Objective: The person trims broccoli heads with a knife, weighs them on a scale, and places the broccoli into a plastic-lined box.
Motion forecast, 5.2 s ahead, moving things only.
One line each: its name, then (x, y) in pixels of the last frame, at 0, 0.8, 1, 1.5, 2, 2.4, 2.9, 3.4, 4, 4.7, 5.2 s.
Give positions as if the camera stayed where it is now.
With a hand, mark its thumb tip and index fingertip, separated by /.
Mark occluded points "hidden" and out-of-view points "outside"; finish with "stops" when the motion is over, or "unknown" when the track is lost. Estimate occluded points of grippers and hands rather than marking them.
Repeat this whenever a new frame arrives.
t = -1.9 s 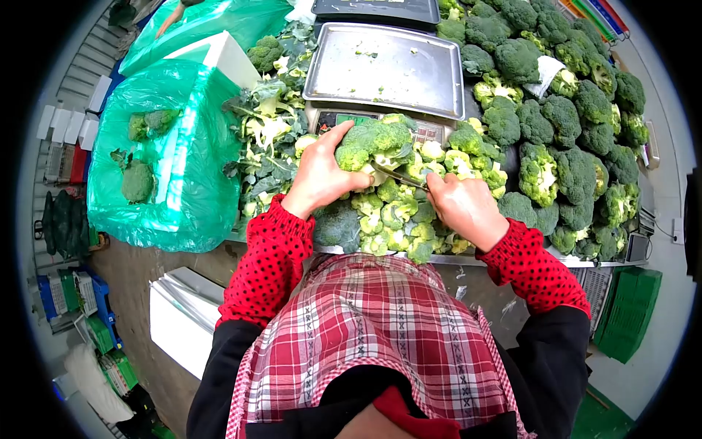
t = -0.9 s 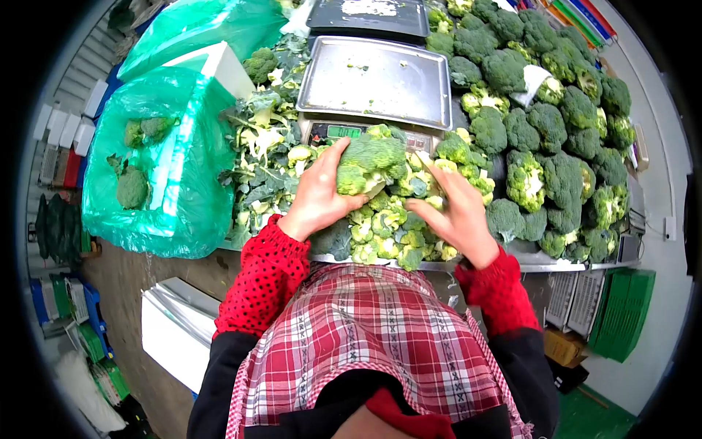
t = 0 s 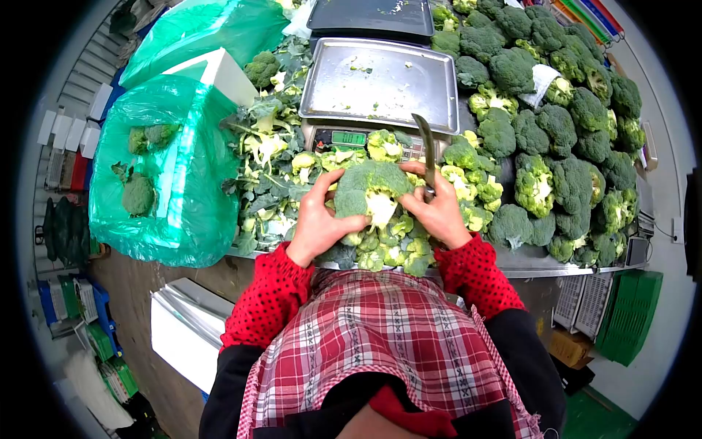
curved knife: (428, 151) (484, 184) (477, 170) (523, 188) (493, 160) (459, 133) (418, 174) (412, 177) (331, 187) (335, 205) (430, 165)
broccoli head: (373, 192) (365, 81) (365, 81) (365, 81) (364, 71) (393, 134) (382, 159) (378, 170) (284, 182) (285, 223) (356, 82)
left hand: (362, 214)/(344, 172) (370, 131)/(364, 97) (401, 164)/(406, 147) (471, 176)/(471, 167) (370, 85)/(344, 50) (351, 115)/(387, 110) (341, 135)/(377, 130) (362, 186)/(374, 169) (277, 213)/(258, 161) (271, 239)/(263, 190) (336, 104)/(363, 61)
right hand: (404, 196)/(404, 167) (456, 205)/(456, 198) (448, 197)/(450, 190) (495, 191)/(502, 180) (476, 185)/(481, 172) (425, 169)/(440, 140) (436, 201)/(436, 174) (445, 179)/(434, 154) (376, 193)/(358, 178) (364, 239)/(349, 241) (421, 198)/(419, 188)

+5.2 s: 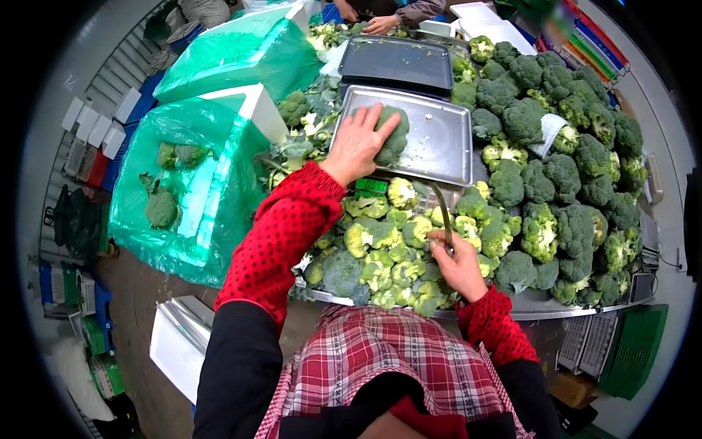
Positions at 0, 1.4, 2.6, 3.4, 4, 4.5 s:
broccoli head: (383, 134) (398, 128) hidden hidden hidden hidden
broccoli head: (190, 155) (190, 155) (190, 155) (187, 149) (182, 204) (155, 186)
left hand: (365, 154)/(391, 116) (388, 142)/(390, 107) (163, 170)/(150, 162) (195, 154)/(183, 135) (177, 185)/(171, 176) (151, 187)/(146, 188)
right hand: (434, 245)/(433, 236) (434, 248)/(437, 232) (617, 198)/(626, 201) (486, 217)/(496, 209) (440, 218)/(447, 207) (358, 221)/(354, 205)

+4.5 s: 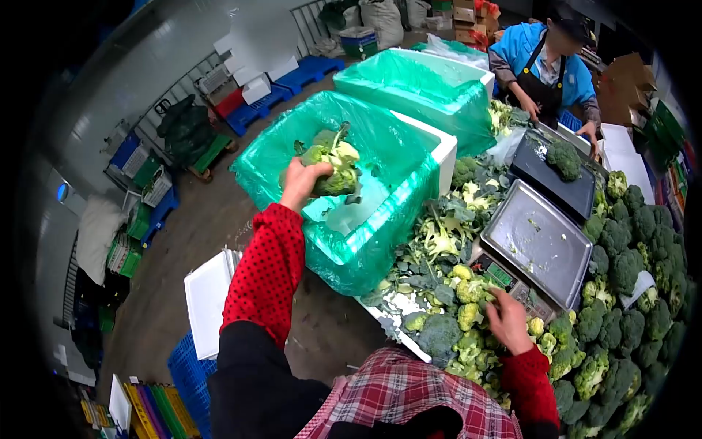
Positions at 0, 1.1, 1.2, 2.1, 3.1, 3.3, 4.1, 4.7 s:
curved knife: hidden (426, 258) (447, 265) (575, 274) hidden hidden hidden (526, 246)
broccoli head: (331, 168) (394, 277) (394, 275) (524, 236) (627, 240) hidden hidden hidden
broccoli head: (296, 181) (296, 181) (296, 181) (296, 181) (296, 181) (296, 181) (309, 174) (324, 165)
left hand: (330, 168)/(316, 162) (392, 278)/(380, 254) (390, 279)/(383, 251) (458, 235)/(462, 204) (433, 238)/(437, 218) (349, 202)/(341, 187) (315, 179)/(305, 152) (322, 153)/(307, 148)
right hand: (489, 301)/(492, 287) (435, 278)/(440, 284) (446, 277)/(450, 279) (547, 291)/(559, 283) (637, 250)/(634, 252) (656, 261)/(666, 264) (580, 306)/(592, 300) (511, 275)/(517, 263)

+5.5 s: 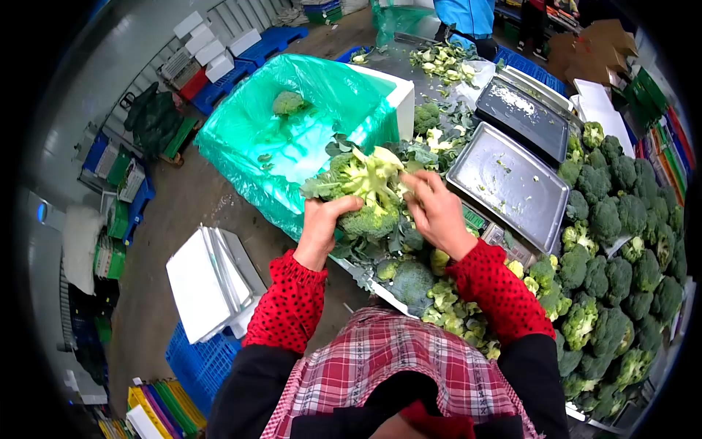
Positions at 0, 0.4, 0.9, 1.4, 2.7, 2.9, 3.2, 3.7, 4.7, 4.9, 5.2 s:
curved knife: (425, 191) (386, 196) (405, 208) (411, 222) (527, 268) (532, 278) (548, 285) (549, 244) (439, 240) (434, 257) (423, 253)
broccoli head: (362, 195) (377, 203) (360, 206) (370, 212) (488, 183) (502, 183) (499, 178) (499, 178) (421, 232) (407, 230) (403, 229)
left hand: (359, 201)/(348, 173) (375, 206)/(370, 182) (361, 219)/(337, 187) (356, 216)/(353, 186) (482, 205)/(488, 165) (484, 190)/(519, 178) (463, 173)/(468, 142) (478, 188)/(490, 147) (402, 245)/(413, 221) (394, 254)/(395, 213) (398, 257)/(391, 210)
right hand: (406, 196)/(404, 171) (421, 214)/(418, 199) (418, 231)/(421, 227) (446, 235)/(430, 226) (502, 289)/(506, 289) (510, 298)/(519, 288) (522, 301)/(524, 301) (520, 264)/(527, 255) (457, 268)/(452, 248) (457, 276)/(450, 261) (455, 269)/(441, 258)

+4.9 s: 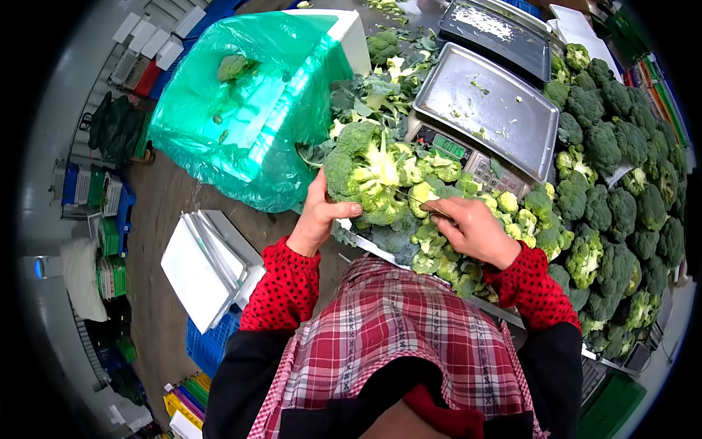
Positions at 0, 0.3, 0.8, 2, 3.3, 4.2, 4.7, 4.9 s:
curved knife: (408, 202) (395, 199) (404, 183) hidden hidden hidden hidden hidden
broccoli head: (367, 176) (361, 176) (370, 170) (439, 171) hidden hidden hidden hidden
broccoli head: (234, 68) (234, 68) (234, 68) (234, 68) (234, 68) (241, 81) (218, 66) (208, 69)
left hand: (356, 207)/(353, 157) (361, 210)/(346, 155) (360, 189)/(353, 154) (405, 184)/(408, 152) (223, 86)/(212, 83) (241, 87)/(228, 72) (226, 76)/(205, 51) (217, 84)/(184, 61)
right hand: (439, 220)/(428, 204) (436, 212)/(417, 202) (445, 202)/(422, 200) (476, 217)/(489, 176) (634, 201)/(640, 190) (540, 195)/(558, 194) (537, 210)/(548, 198) (510, 196)/(516, 180)

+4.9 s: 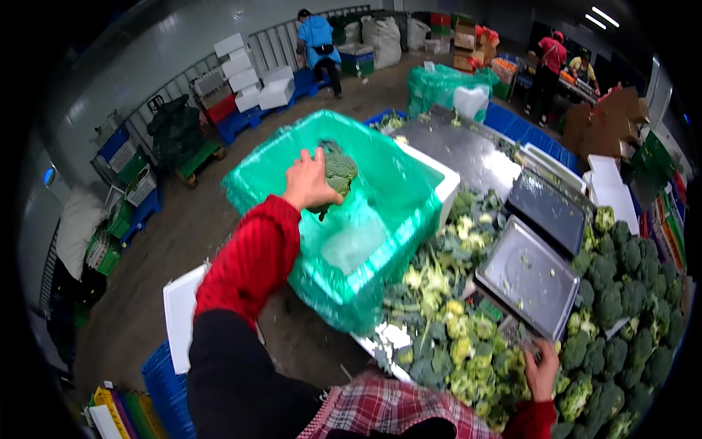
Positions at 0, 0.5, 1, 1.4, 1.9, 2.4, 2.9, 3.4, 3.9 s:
curved knife: hidden (460, 313) (443, 312) (448, 312) (453, 312) (457, 312) (488, 356) (512, 351) (537, 344)
broccoli head: (333, 176) (357, 216) (426, 288) (428, 296) (420, 290) (423, 303) (468, 340) (489, 360) (488, 367)
left hand: (336, 195)/(313, 151) (354, 221)/(337, 206) (434, 310)/(408, 281) (433, 306)/(412, 290) (412, 288)/(417, 283) (412, 315)/(409, 285) (460, 349)/(459, 312) (475, 380)/(490, 330) (478, 362)/(476, 335)
right hand: (531, 354)/(538, 344) (463, 336)/(465, 324) (458, 331)/(462, 321) (459, 330)/(461, 321) (455, 297)/(452, 296) (469, 323)/(470, 316) (491, 376)/(490, 372) (525, 359)/(524, 356) (511, 370)/(528, 349)

